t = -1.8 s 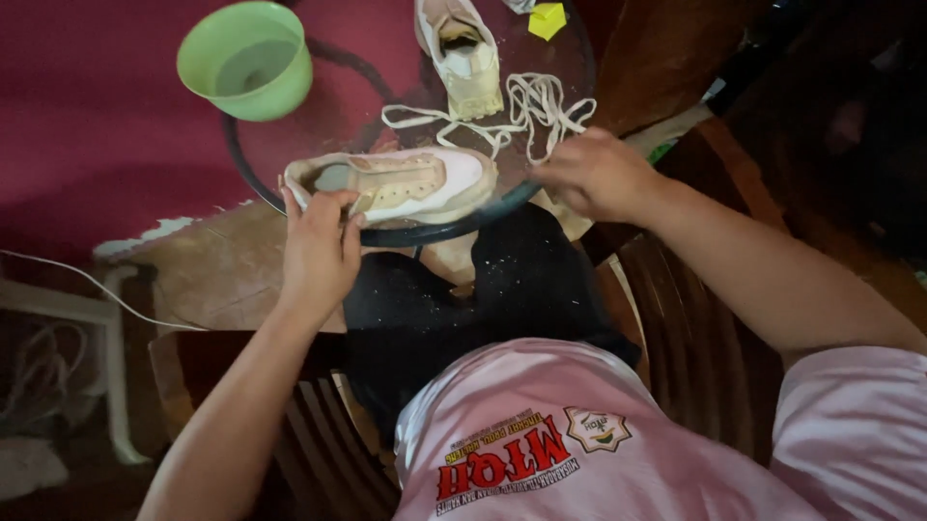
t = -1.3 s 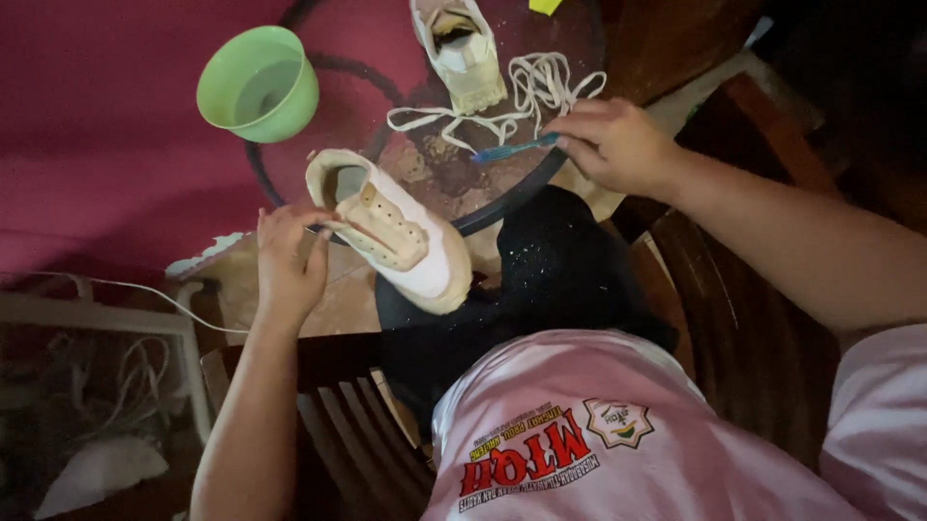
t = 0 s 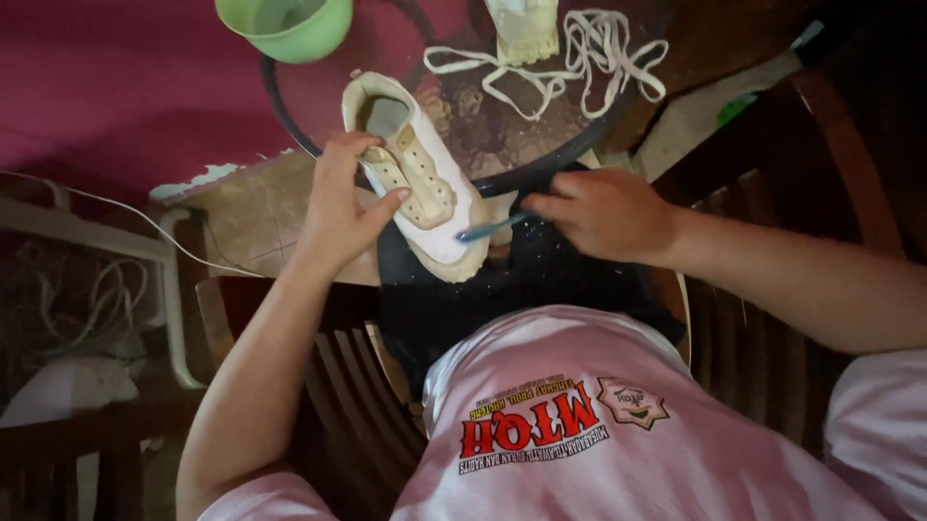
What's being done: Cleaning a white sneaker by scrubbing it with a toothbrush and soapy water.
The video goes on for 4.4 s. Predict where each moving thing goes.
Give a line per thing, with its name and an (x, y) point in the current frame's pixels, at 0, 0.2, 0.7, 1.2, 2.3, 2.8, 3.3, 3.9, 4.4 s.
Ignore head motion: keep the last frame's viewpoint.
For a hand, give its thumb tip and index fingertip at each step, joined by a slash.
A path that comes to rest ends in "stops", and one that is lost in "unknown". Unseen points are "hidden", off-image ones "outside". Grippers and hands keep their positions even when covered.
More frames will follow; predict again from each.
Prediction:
white and beige sneaker: (416, 175) (415, 178) (414, 182) (414, 180) (439, 170) (438, 173) (432, 173) (433, 170) (444, 182)
blue toothbrush: (497, 226) (485, 260) (530, 189) (523, 178) (524, 152) (519, 147) (547, 100) (530, 121) (552, 87)
left hand: (410, 193)/(378, 140) (408, 192)/(376, 142) (399, 194)/(376, 140) (388, 186)/(356, 142) (400, 293)/(395, 157) (388, 297)/(396, 165) (390, 286)/(394, 164) (392, 290)/(395, 162) (397, 291)/(404, 164)
right hand: (554, 210)/(534, 199) (549, 241)/(518, 233) (557, 186)/(560, 184) (563, 172)/(559, 169) (574, 157)/(557, 146) (576, 144)/(552, 125) (592, 131)/(589, 123) (584, 146)/(564, 121) (601, 111)/(589, 91)

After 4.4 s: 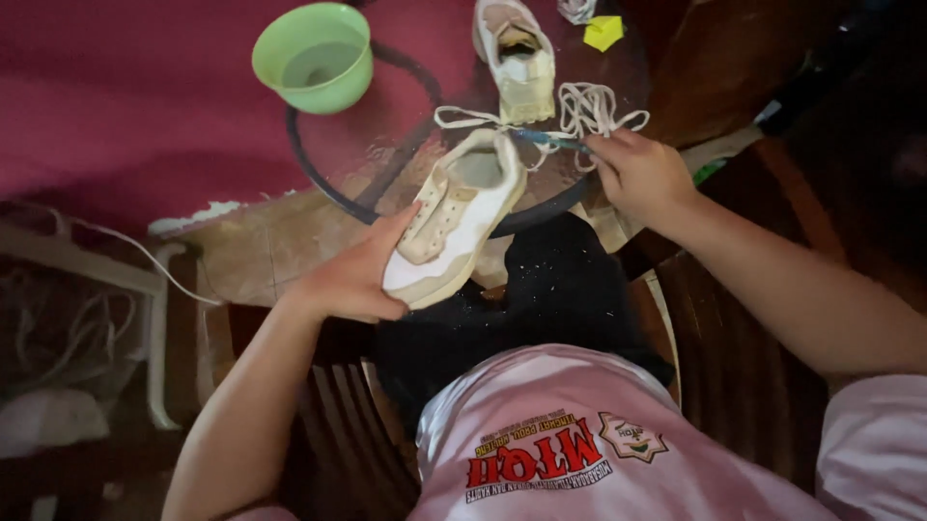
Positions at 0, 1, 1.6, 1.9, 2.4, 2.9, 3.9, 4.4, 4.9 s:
white and beige sneaker: (455, 217) (452, 191) (452, 194) (450, 204) (450, 202) (448, 204) (446, 203) (450, 201) (456, 196)
blue toothbrush: (552, 140) (469, 225) (454, 229) (431, 201) (447, 173) (430, 195) (442, 173) (443, 191) (445, 237)
left hand: (405, 317)/(418, 200) (435, 258)/(402, 195) (436, 262)/(400, 196) (440, 263)/(399, 196) (442, 260)/(405, 202) (439, 260)/(405, 202) (432, 249)/(402, 197) (434, 252)/(398, 202) (437, 256)/(401, 201)
right hand: (596, 163)/(585, 145) (535, 222)/(509, 220) (522, 228)/(492, 223) (502, 203)/(458, 190) (509, 183)/(473, 168) (497, 186)/(463, 186) (478, 184)/(480, 181) (512, 194)/(479, 190) (503, 225)/(467, 225)

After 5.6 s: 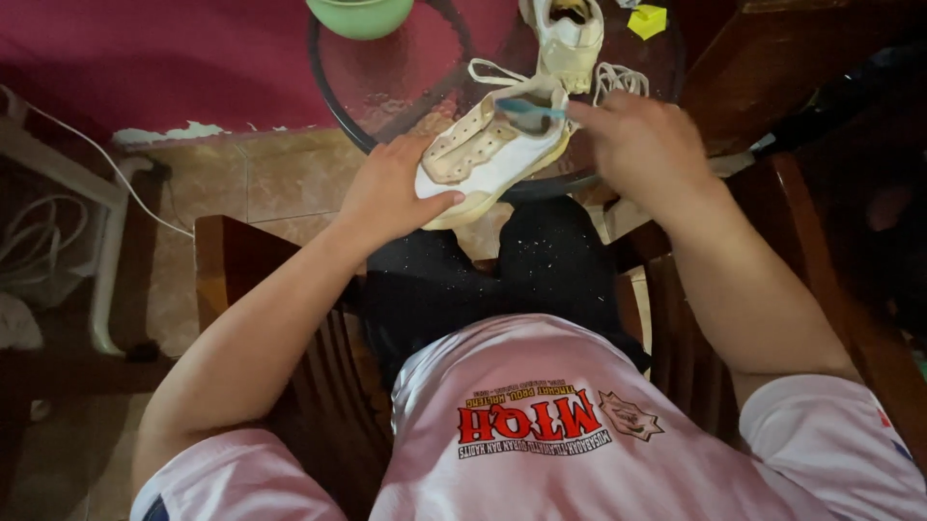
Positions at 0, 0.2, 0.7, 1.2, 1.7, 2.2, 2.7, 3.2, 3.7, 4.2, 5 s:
blue toothbrush: (535, 110) (462, 167) (506, 118) (495, 80) (494, 110) (508, 87) (508, 149) (510, 167) (499, 159) (543, 127) (556, 135)
left hand: (460, 199)/(438, 137) (459, 201)/(440, 140) (462, 201)/(437, 142) (461, 190)/(435, 140) (465, 186)/(436, 135) (461, 192)/(435, 139) (472, 214)/(433, 136) (471, 222)/(433, 135) (468, 218)/(432, 137) (473, 216)/(433, 140) (465, 220)/(434, 134)
right hand: (610, 134)/(570, 107) (523, 167)/(482, 162) (572, 138)/(532, 119) (568, 92)/(526, 65) (559, 113)/(519, 106) (578, 90)/(538, 89) (582, 165)/(540, 146) (576, 181)/(536, 160) (567, 172)/(525, 156) (609, 141)/(580, 127) (618, 152)/(594, 139)

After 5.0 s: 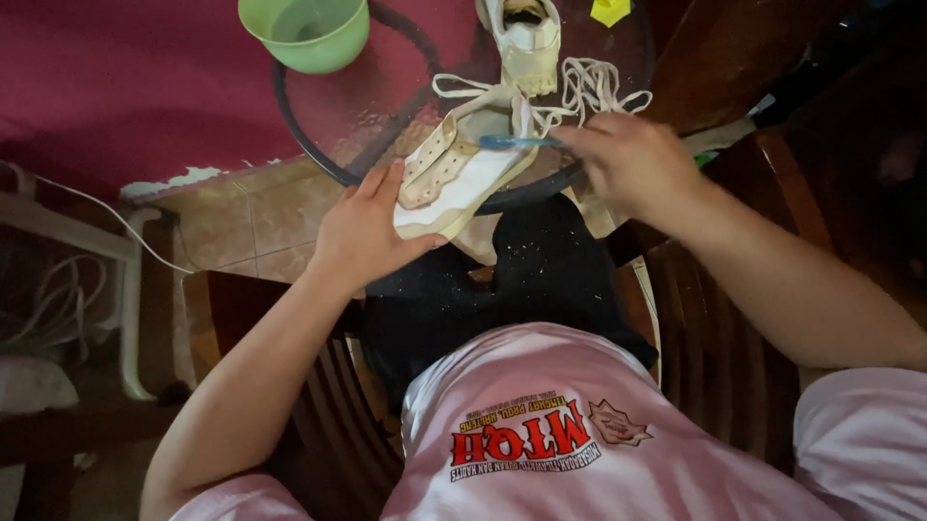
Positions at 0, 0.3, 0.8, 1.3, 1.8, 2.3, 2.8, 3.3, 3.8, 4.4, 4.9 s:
blue toothbrush: (520, 143) (521, 139) (506, 162) (549, 149) (550, 125) (557, 123) (557, 115) (551, 138) (570, 131) (518, 180) (508, 182)
left hand: (440, 241)/(398, 160) (437, 225)/(395, 159) (428, 221)/(395, 169) (417, 224)/(395, 168) (418, 232)/(397, 166) (415, 232)/(397, 168) (418, 231)/(397, 166) (412, 226)/(395, 166) (407, 224)/(397, 175) (405, 226)/(392, 174) (399, 208)/(387, 171)
right hand: (585, 153)/(559, 143) (586, 154)/(555, 140) (563, 166)/(535, 146) (601, 148)/(579, 136) (595, 138)/(580, 127) (597, 140)/(585, 128) (593, 138)/(584, 125) (596, 146)/(579, 131) (616, 133)/(595, 124) (579, 182)/(547, 172) (563, 190)/(544, 181)

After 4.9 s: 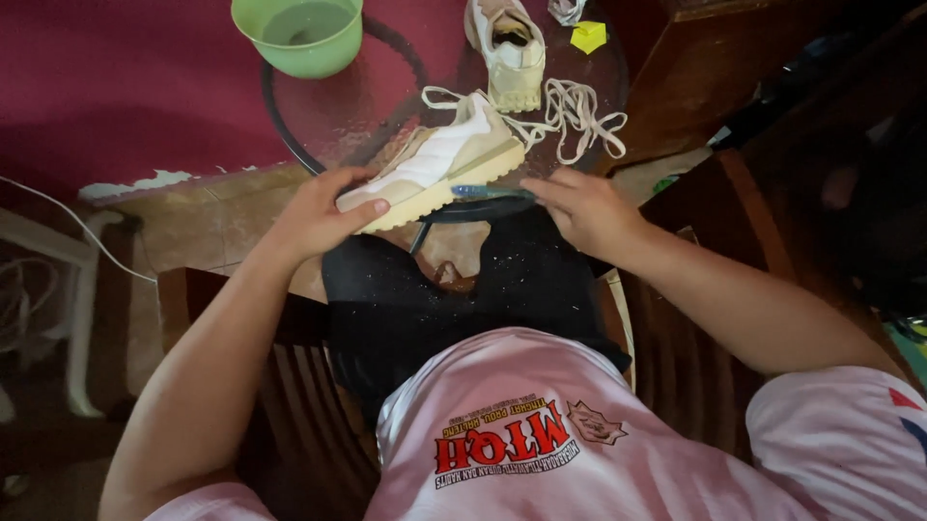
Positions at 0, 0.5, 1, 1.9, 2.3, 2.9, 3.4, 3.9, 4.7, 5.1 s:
blue toothbrush: (492, 191) (525, 164) (434, 224) (388, 219) (423, 220) (387, 233) (358, 247) (476, 204) (521, 169) (551, 146)
left hand: (388, 210)/(375, 176) (387, 209)/(376, 175) (364, 181)/(380, 177) (370, 176)/(373, 175) (378, 186)/(373, 177) (383, 187)/(377, 180) (390, 195)/(386, 179) (390, 195)/(385, 180) (398, 201)/(386, 180) (406, 214)/(382, 183)
right hand: (545, 200)/(527, 190) (572, 179)/(558, 168) (501, 224)/(472, 215) (451, 205)/(424, 201) (483, 201)/(456, 209) (429, 230)/(441, 233) (390, 229)/(393, 232) (545, 206)/(525, 199) (578, 185)/(545, 170) (594, 167)/(578, 150)

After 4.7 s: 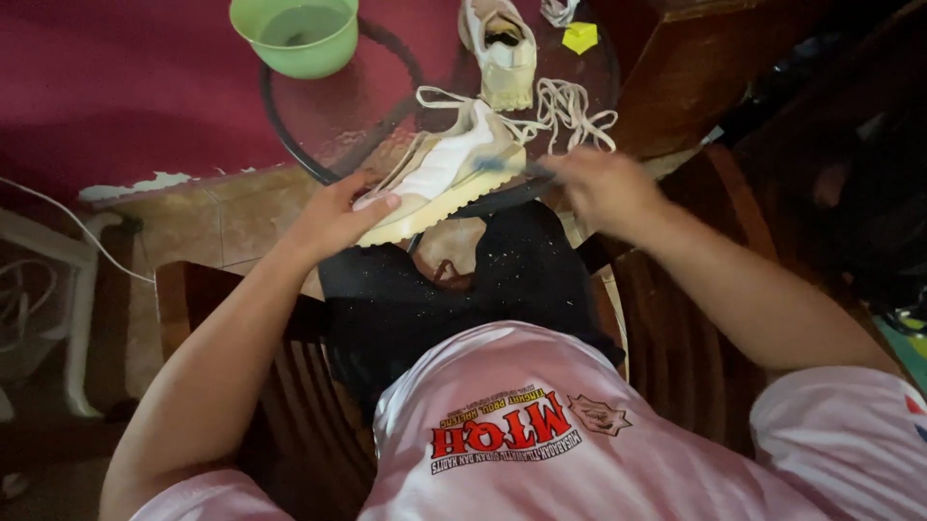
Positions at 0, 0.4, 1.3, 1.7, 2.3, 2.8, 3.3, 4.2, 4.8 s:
blue toothbrush: (516, 168) (545, 146) (555, 124) (543, 137) (519, 156) (421, 199) (425, 195) (454, 180) (469, 189)
left hand: (395, 198)/(383, 179) (402, 211)/(380, 181) (395, 228)/(383, 173) (394, 231)/(377, 165) (407, 229)/(378, 159) (401, 222)/(375, 158) (406, 218)/(376, 162) stops
right hand: (571, 183)/(539, 169) (587, 166)/(571, 149) (583, 145)/(571, 128) (574, 156)/(562, 143) (547, 177)/(537, 161) (466, 206)/(454, 193) (479, 206)/(454, 198) (506, 208)/(476, 189) (498, 224)/(490, 202)

